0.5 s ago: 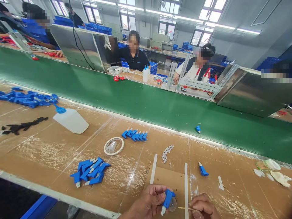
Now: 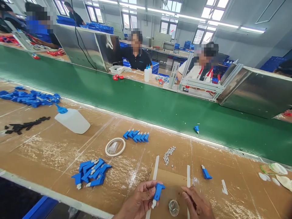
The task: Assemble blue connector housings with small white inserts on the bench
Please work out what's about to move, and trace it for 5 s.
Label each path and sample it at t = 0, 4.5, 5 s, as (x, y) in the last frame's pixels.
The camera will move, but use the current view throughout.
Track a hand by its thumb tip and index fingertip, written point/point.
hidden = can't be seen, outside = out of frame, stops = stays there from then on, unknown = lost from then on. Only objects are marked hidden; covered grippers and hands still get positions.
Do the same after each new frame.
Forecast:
blue connector housing with white tip: (157, 193) (177, 205) (177, 206)
left hand: (157, 189)/(161, 185) (177, 194)/(175, 202) (179, 195)/(176, 203)

